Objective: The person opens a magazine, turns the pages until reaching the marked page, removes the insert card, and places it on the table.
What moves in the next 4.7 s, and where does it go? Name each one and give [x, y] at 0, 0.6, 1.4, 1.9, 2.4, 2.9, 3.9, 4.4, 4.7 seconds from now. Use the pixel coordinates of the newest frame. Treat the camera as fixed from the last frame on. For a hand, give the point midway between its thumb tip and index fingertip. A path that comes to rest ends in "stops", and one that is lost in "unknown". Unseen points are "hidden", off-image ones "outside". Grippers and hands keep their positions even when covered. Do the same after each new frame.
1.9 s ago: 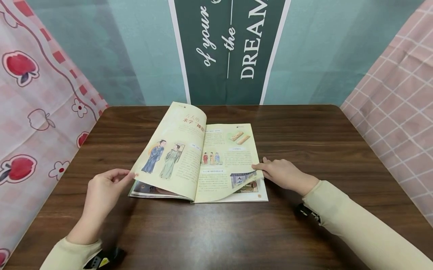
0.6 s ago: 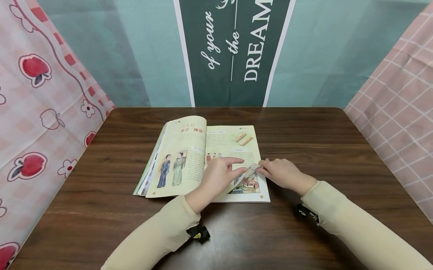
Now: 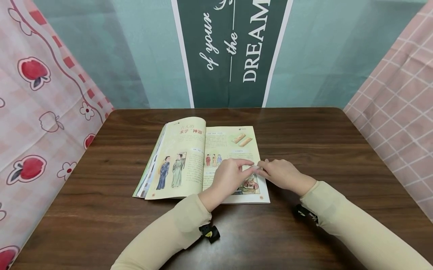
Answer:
left hand: [261, 167] [248, 162] [177, 154] [152, 163] [138, 175] [138, 190] [218, 170] [257, 173] [266, 172]
right hand: [263, 172] [264, 163] [263, 167] [263, 177] [263, 185] [261, 181] [263, 174] stops

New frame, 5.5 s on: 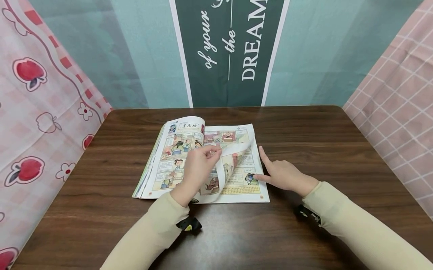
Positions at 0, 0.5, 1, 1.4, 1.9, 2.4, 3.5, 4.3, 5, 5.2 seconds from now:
left hand: [225, 151] [191, 148] [166, 153] [150, 159] [139, 169] [136, 177] [143, 189] [265, 180] [270, 175] [272, 176]
right hand: [262, 163] [262, 165] [261, 174] [262, 182] [263, 184] [262, 184] [265, 167] [265, 171] stops

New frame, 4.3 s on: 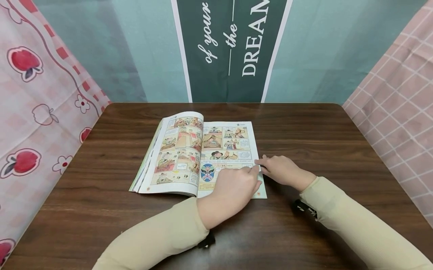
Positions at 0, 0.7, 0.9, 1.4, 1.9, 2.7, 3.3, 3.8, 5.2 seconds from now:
left hand: [263, 177] [268, 172] [269, 173] [251, 160] [208, 143] [145, 159] [140, 174] [141, 189] [260, 164]
right hand: [263, 168] [263, 169] [263, 168] [263, 160] [262, 171] [261, 178] [261, 180] [260, 170] [263, 169]

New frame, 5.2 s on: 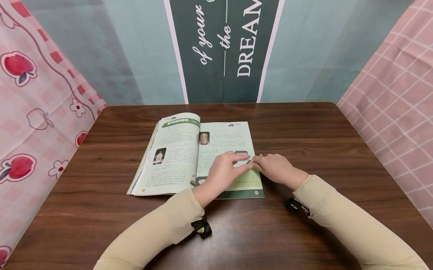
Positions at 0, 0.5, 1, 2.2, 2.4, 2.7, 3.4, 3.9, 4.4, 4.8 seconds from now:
left hand: [256, 163] [246, 158] [213, 147] [147, 156] [141, 160] [135, 167] [136, 186] [136, 189] [187, 171] [244, 164]
right hand: [260, 168] [257, 159] [257, 162] [259, 177] [258, 178] [258, 179] [257, 177] [258, 167] stops

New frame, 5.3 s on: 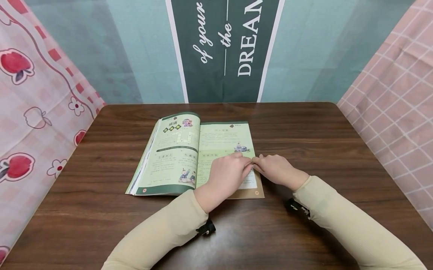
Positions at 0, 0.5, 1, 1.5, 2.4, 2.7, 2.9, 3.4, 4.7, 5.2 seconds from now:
left hand: [256, 167] [254, 163] [250, 157] [233, 148] [172, 147] [157, 149] [148, 153] [131, 169] [134, 194] [137, 188]
right hand: [258, 167] [259, 167] [257, 159] [258, 171] [256, 175] [256, 176] [257, 178] [255, 179] [259, 167] [257, 167]

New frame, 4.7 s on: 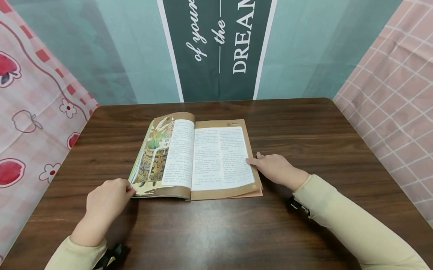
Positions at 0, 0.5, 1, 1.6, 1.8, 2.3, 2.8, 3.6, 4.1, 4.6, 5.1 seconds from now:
left hand: [130, 197] [133, 191] [219, 166] [253, 160] [246, 157] [215, 144] [181, 142] [122, 171] [122, 183] [130, 183] [191, 170]
right hand: [257, 166] [255, 165] [254, 166] [253, 163] [254, 156] [253, 174] [255, 178] [254, 178] [253, 177] [255, 167] [255, 166]

